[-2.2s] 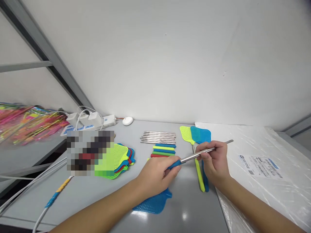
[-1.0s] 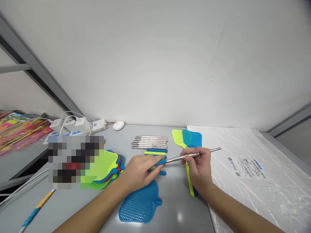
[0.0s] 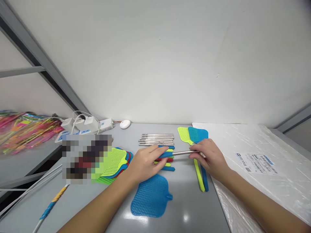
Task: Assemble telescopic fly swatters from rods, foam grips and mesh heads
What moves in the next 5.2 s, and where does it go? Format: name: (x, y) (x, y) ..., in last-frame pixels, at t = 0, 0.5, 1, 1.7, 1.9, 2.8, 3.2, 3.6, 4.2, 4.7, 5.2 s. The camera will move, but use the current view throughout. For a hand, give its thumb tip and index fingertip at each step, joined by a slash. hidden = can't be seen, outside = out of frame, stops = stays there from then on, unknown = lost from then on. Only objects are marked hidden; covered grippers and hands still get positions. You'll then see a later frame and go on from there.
blue foam grip: (162, 156) (156, 159) (160, 164) (161, 165) (156, 149) (158, 154) (157, 151) (157, 152) (161, 156) (162, 161) (161, 161)
telescopic metal rod: (189, 153) (183, 159) (183, 164) (180, 163) (174, 139) (172, 140) (170, 140) (171, 140) (176, 145) (180, 149) (180, 150)
blue mesh swatter head: (151, 196) (151, 196) (151, 196) (151, 196) (151, 196) (169, 198) (169, 199) (171, 207) (205, 134) (211, 138) (212, 138)
left hand: (165, 158)/(169, 149) (144, 136)/(161, 141) (148, 138)/(167, 149) (176, 167)/(170, 164) (164, 150)/(160, 150) (163, 152)/(166, 146) (162, 151)/(164, 145) (163, 151)/(166, 146) (167, 156)/(170, 152) (170, 159)/(174, 155) (169, 160)/(175, 156)
right hand: (190, 154)/(191, 151) (184, 161)/(182, 160) (183, 165)/(184, 167) (181, 165)/(180, 163) (186, 163)/(185, 156) outside/(162, 179) outside/(161, 176) (174, 231)/(165, 185) (205, 134)/(201, 136) (207, 138)/(206, 150) (208, 139)/(209, 151)

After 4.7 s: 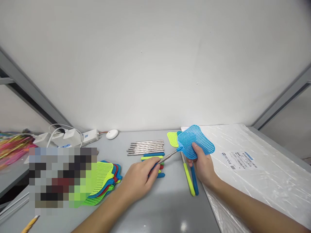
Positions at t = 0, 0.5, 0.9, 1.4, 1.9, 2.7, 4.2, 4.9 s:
blue foam grip: (151, 170) (150, 171) hidden hidden hidden (150, 203) (129, 186) (124, 167)
telescopic metal rod: (169, 156) (169, 157) (169, 159) (170, 164) (169, 162) (175, 174) (187, 161) (191, 148)
blue mesh swatter head: (195, 142) (196, 142) (194, 142) (193, 142) (192, 142) (196, 147) (229, 141) (250, 132)
left hand: (159, 168)/(163, 162) (158, 169)/(164, 163) (160, 169)/(165, 166) (164, 168)/(169, 179) (164, 171)/(165, 176) (169, 175)/(169, 193) (165, 175)/(161, 181) (152, 159)/(148, 164)
right hand: (193, 143)/(193, 154) (194, 143)/(196, 155) (191, 143)/(195, 155) (187, 146)/(195, 157) (186, 147)/(190, 157) (178, 159)/(184, 170) (177, 160)/(185, 169) (193, 137)/(204, 150)

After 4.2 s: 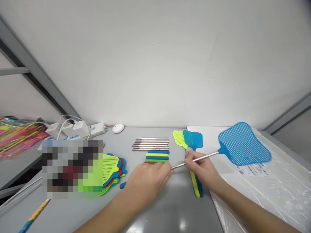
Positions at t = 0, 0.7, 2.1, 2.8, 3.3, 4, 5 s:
blue foam grip: (134, 181) (129, 162) (112, 153) (115, 160) (86, 149) (104, 152) (130, 161)
telescopic metal rod: (193, 161) (199, 148) (209, 140) (216, 163) (210, 149) (211, 143) (223, 151)
blue mesh swatter head: (243, 144) (270, 135) (289, 127) (292, 159) (289, 146) (301, 133) hidden
left hand: (170, 173)/(165, 178) (157, 156)/(152, 161) (149, 151)/(136, 155) (163, 159)/(149, 163) (135, 142)/(130, 152) (138, 142)/(132, 152) (153, 153)/(147, 163)
right hand: (184, 159)/(191, 169) (202, 137)/(212, 151) (213, 131)/(224, 145) (186, 151)/(196, 168) (198, 142)/(208, 157) (205, 137)/(211, 150) (195, 146)/(202, 162)

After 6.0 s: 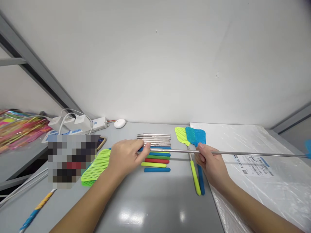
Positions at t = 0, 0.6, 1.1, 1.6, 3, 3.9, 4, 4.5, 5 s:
blue foam grip: (129, 150) (146, 163) (146, 165) (131, 152) (127, 151) (149, 165) (150, 165) (186, 219) (189, 181)
telescopic metal rod: (221, 153) (231, 160) (235, 171) (209, 148) (185, 145) (180, 160) (181, 159) (192, 169) (185, 155)
blue mesh swatter head: (308, 149) (305, 147) (296, 145) (287, 144) (240, 140) (219, 156) (220, 153) (198, 136) (181, 133)
left hand: (147, 144)/(138, 154) (163, 156)/(154, 167) (167, 159)/(156, 169) (150, 145)/(141, 157) (147, 143)/(138, 155) (167, 158)/(160, 167) (169, 160)/(162, 167) (191, 179)/(184, 188) (188, 155)/(184, 160)
right hand: (199, 143)/(205, 160) (190, 151)/(197, 167) (185, 159)/(194, 175) (211, 137)/(217, 155) (234, 136)/(213, 138) (199, 153)/(184, 146) (200, 151)/(184, 144) (197, 141)/(192, 150) (198, 145)/(204, 156)

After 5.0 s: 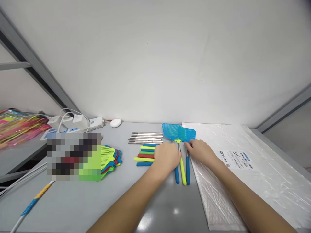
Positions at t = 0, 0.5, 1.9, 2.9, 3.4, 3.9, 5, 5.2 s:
blue foam grip: (176, 173) (180, 177) (181, 172) stops
left hand: (176, 151)/(173, 156) (189, 167)/(178, 162) (187, 185)/(179, 171) (189, 187)/(180, 168) (191, 188)/(180, 167) (187, 185)/(180, 170) (189, 189)/(179, 171) (189, 187)/(180, 169)
right hand: (186, 142)/(191, 152) (187, 147)/(190, 155) (184, 143)/(188, 147) (188, 145)/(188, 145) (188, 144)/(187, 145) (187, 145)/(187, 145) (180, 147)/(181, 148) (180, 146)/(181, 147)

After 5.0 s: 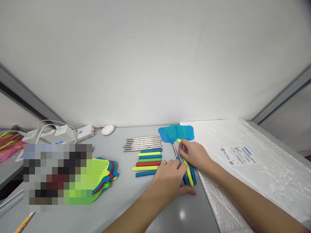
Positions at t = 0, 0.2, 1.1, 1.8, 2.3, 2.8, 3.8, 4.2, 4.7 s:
lime green foam grip: (145, 168) (145, 168) (145, 168) (145, 168) (146, 175) (146, 174) (145, 171) (142, 197) (147, 177)
telescopic metal rod: hidden hidden hidden hidden hidden (143, 140) (155, 193) (153, 200) (150, 184)
left hand: (197, 196)/(183, 176) (196, 194)/(184, 175) (192, 190)/(184, 175) (158, 161)/(153, 158) (148, 184)/(144, 184) (145, 180)/(139, 182) (132, 172)/(131, 174) (131, 206)/(126, 209) (93, 204)/(90, 185)
right hand: (181, 149)/(182, 150) (181, 149)/(182, 149) (187, 143)/(185, 143) (182, 147)/(180, 148) (150, 140)/(151, 142) (141, 139)/(141, 142) (160, 190)/(154, 180) (160, 195)/(157, 195) (153, 183)/(156, 183)

